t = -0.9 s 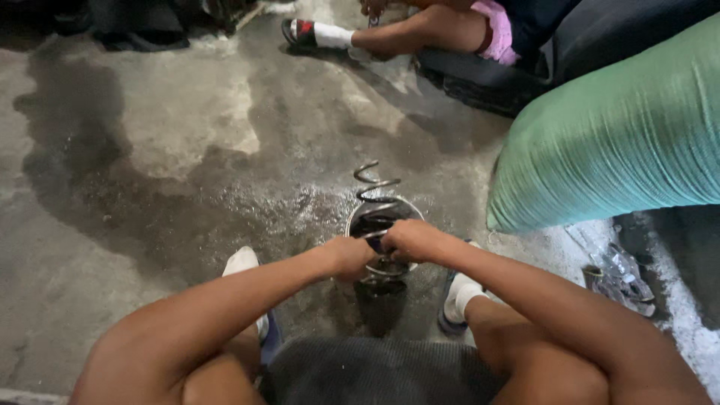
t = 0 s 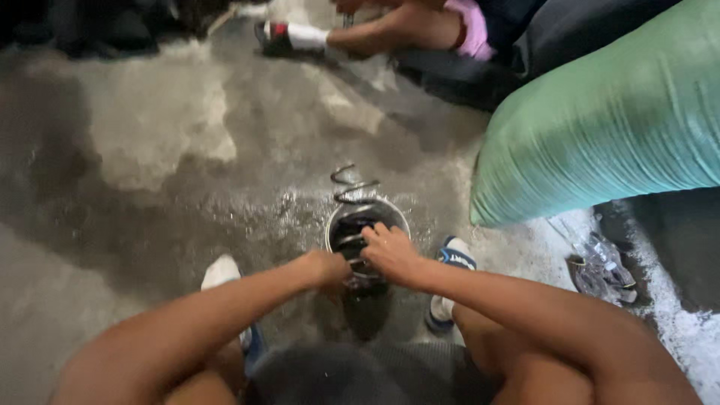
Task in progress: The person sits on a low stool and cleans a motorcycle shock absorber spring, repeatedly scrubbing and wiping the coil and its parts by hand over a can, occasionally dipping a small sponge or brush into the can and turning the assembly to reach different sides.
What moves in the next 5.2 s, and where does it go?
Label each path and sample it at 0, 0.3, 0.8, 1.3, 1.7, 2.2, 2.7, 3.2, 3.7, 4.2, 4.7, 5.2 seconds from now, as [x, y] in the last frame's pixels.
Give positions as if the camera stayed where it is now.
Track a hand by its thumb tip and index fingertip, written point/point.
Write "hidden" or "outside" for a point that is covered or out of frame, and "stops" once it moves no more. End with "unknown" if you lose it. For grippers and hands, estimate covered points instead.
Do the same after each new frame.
left hand: [334, 301]/[336, 287] [326, 289]/[334, 283] [322, 292]/[330, 282] [284, 334]/[284, 330] [387, 378]/[389, 372] [392, 366]/[391, 360] [359, 306]/[359, 297] [353, 305]/[366, 271] [356, 290]/[362, 283] [351, 287]/[351, 282] [345, 302]/[343, 292] [337, 291]/[337, 285]
right hand: [374, 263]/[374, 261] [365, 272]/[368, 262] [374, 264]/[367, 262] [380, 264]/[363, 264] [374, 274]/[360, 268] [374, 290]/[347, 271] [372, 267]/[364, 254] [371, 265]/[367, 259] [371, 264]/[364, 257] [369, 265]/[367, 259] [368, 264]/[368, 255] [358, 267]/[372, 256]

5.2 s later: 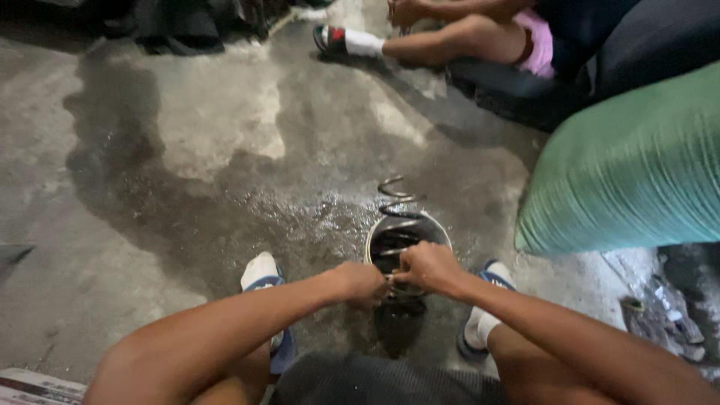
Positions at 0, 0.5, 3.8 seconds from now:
left hand: [371, 302]/[371, 295] [371, 303]/[375, 297] [384, 310]/[391, 299]

